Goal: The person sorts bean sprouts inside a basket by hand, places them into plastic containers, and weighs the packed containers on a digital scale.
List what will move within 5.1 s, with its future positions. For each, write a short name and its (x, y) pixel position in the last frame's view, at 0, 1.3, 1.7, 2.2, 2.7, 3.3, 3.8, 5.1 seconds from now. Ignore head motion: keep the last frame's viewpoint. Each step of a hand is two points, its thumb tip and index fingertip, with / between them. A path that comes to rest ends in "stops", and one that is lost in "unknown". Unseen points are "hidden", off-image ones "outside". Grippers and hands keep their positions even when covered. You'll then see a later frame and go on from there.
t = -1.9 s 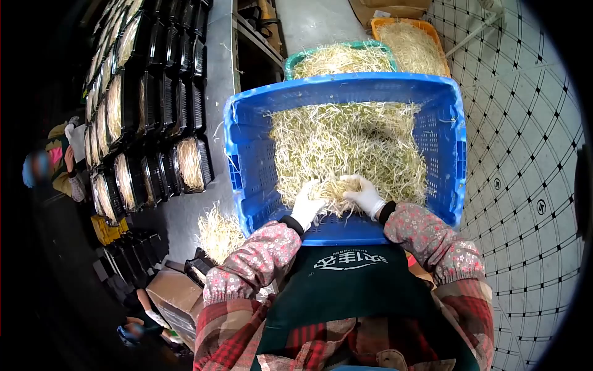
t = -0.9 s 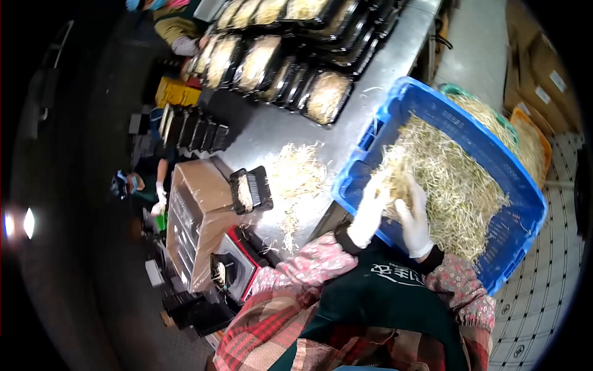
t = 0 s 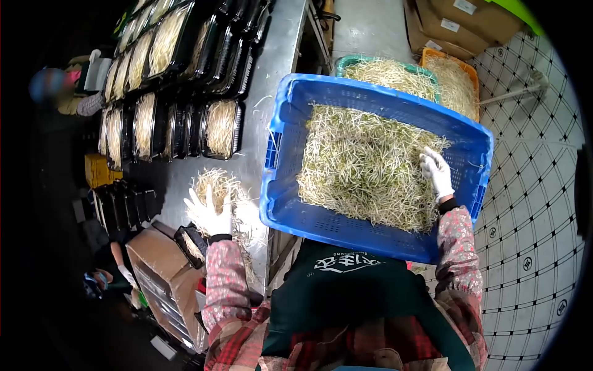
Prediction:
large clump of bean sprouts: hidden hidden hidden hidden hidden (404, 191) (404, 187) (417, 147)
left hand: (223, 199)/(208, 185) (336, 173)/(334, 146) (335, 181)/(326, 155) (345, 175)/(333, 147) (367, 191)/(373, 172) (376, 212)/(368, 212) (383, 195)/(374, 201) (401, 148)/(391, 160)
right hand: (426, 158)/(424, 149) (352, 171)/(353, 146) (382, 176)/(382, 147) (377, 165)/(382, 144) (415, 167)/(424, 161) (416, 179)/(423, 178) (416, 175)/(423, 179) (415, 143)/(426, 149)

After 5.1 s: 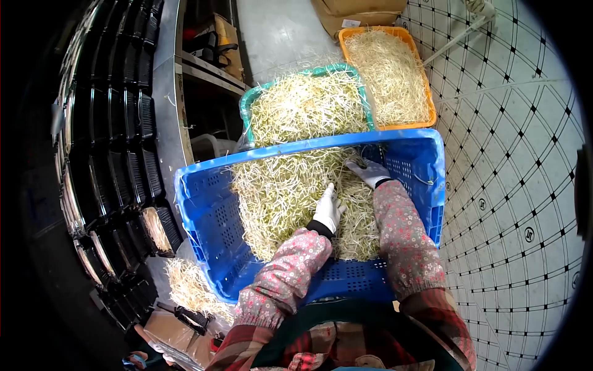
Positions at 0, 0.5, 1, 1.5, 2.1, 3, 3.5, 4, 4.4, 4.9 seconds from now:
large clump of bean sprouts: (345, 176) (341, 173) (302, 205) (280, 223) (286, 224) stops
left hand: (329, 181)/(330, 190) (316, 165)/(326, 174) (288, 219)/(306, 208) (254, 246)/(256, 236) (238, 251)/(240, 240) (240, 263)/(242, 252) (274, 251)/(265, 229) (290, 267)/(294, 247) (267, 262)/(266, 249) (255, 273)/(252, 260)
right hand: (348, 164)/(367, 158) (338, 191)/(349, 168) (320, 243)/(309, 219) (323, 256)/(301, 242) (323, 248)/(301, 235) (304, 254)/(294, 252) (326, 243)/(308, 220) (355, 245)/(349, 236) (356, 229)/(355, 211) (341, 235)/(350, 196)

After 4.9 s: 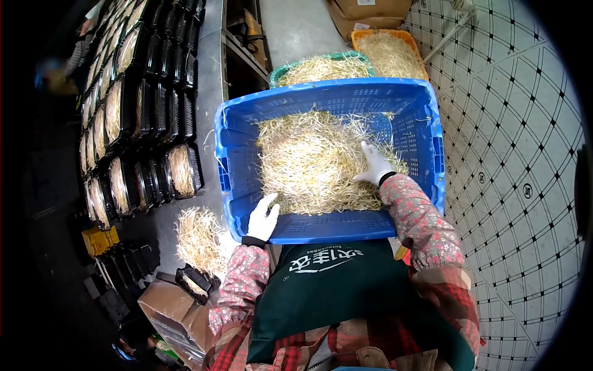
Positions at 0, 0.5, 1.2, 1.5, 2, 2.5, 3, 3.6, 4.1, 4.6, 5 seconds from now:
large clump of bean sprouts: (309, 170) (309, 170) (309, 170) (309, 170) (309, 170) (309, 170) (305, 168) (302, 155) (299, 160) (305, 158) (316, 169)
small tuft of bean sprouts: hidden hidden hidden (360, 143) (346, 113) (497, 153) hidden hidden hidden hidden hidden
left hand: (276, 206)/(275, 195) (268, 207)/(267, 197) (268, 206)/(268, 198) (265, 204)/(261, 193) (266, 184)/(269, 184) (268, 178)/(270, 185) (272, 171)/(279, 173) (289, 174)/(293, 173) (306, 185)/(308, 180) (299, 153)/(286, 144) (310, 197)/(298, 161)
right hand: (357, 177)/(364, 143) (376, 149)/(368, 137) (361, 170)/(369, 142) (367, 156)/(367, 149) (348, 124)/(343, 114) (488, 159)/(495, 150) (313, 141)/(320, 117) (314, 134)/(312, 126) (297, 145)/(295, 129) (303, 148)/(309, 128) (333, 184)/(316, 150)

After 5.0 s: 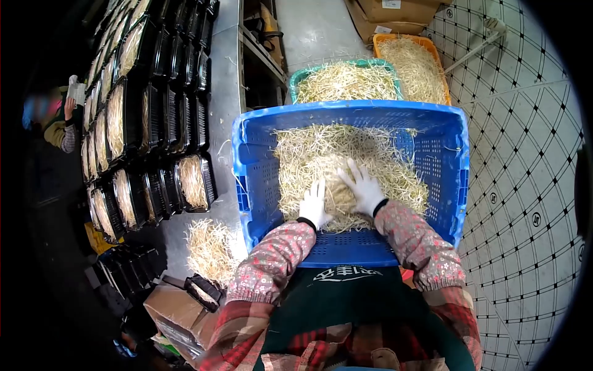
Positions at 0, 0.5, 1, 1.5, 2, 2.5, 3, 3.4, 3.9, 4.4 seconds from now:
large clump of bean sprouts: (337, 187) (336, 172) (334, 184) (338, 174) (328, 174) hidden hidden hidden hidden hidden
handful of bean sprouts: hidden hidden hidden hidden hidden (318, 182) (326, 183) (330, 195) (288, 219) outside
left hand: (330, 216)/(319, 179) (306, 214)/(310, 197) (322, 205)/(326, 165) (323, 187)/(311, 171) (310, 203)/(300, 174) (323, 196)/(315, 191) (281, 279)/(279, 263) (254, 347)/(250, 349) outside outside/(234, 369)
right hand: (354, 206)/(340, 170) (366, 149)/(361, 133) (352, 208)/(340, 162) (371, 162)/(362, 155) (348, 168)/(349, 141) (328, 199)/(325, 162) (339, 195)/(328, 155) (350, 193)/(330, 169) (313, 214)/(294, 193) outside

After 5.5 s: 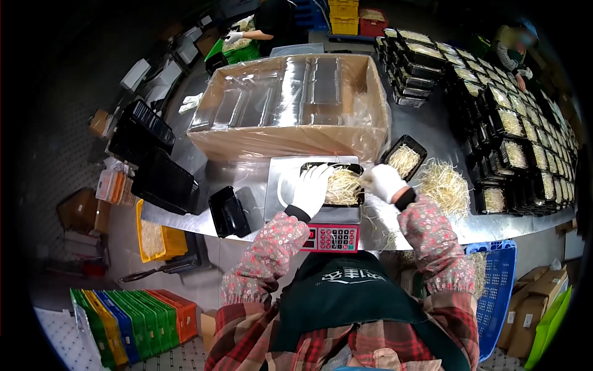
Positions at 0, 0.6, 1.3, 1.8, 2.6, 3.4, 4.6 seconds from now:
handful of bean sprouts: (341, 185) (328, 185) (347, 183) (341, 183) hidden (332, 184) (346, 180)
left hand: (325, 182)/(331, 168) (266, 180)/(262, 164) (350, 189)/(337, 165) (326, 200)/(323, 173) (333, 179)/(333, 169) (299, 194)/(294, 177) (344, 174)/(345, 166)
right hand: (364, 183)/(366, 182) (418, 205)/(420, 205) (401, 211)/(401, 183) (367, 180)/(368, 177) (332, 175)/(338, 164) (371, 182)/(364, 180) (338, 115)/(341, 115)

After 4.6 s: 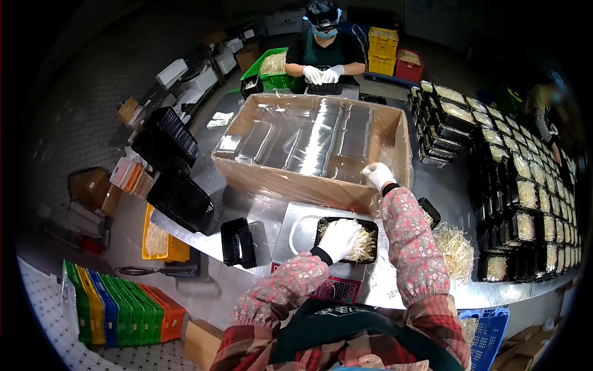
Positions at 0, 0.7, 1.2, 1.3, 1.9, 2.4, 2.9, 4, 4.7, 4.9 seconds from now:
black plastic tray: (347, 240) (347, 240) (348, 238) (349, 236) (348, 242) (384, 255) (503, 269) stops
clear plastic lid: (350, 170) (363, 189) (349, 237) (349, 237) (350, 243) (388, 257) (505, 267) stops
handful of bean sprouts: (357, 243) (351, 257) (348, 241) (348, 239) (349, 246) (389, 259) (505, 267) stops
left hand: (356, 235)/(359, 228) (319, 214)/(319, 200) (321, 216)/(317, 210) (322, 214)/(319, 210) (321, 243)/(317, 236) (353, 256)/(353, 251) (413, 255)/(414, 242) (412, 290)/(428, 263) (455, 254)/(460, 237) (430, 265)/(433, 251)
right hand: (361, 172)/(365, 171) (362, 238)/(363, 216) (373, 218)/(379, 216) (374, 219)/(378, 218) (376, 242)/(381, 241) (409, 276)/(414, 269) (501, 280)/(498, 282) (442, 317)/(454, 311) (473, 260)/(479, 245) (468, 272)/(476, 256)

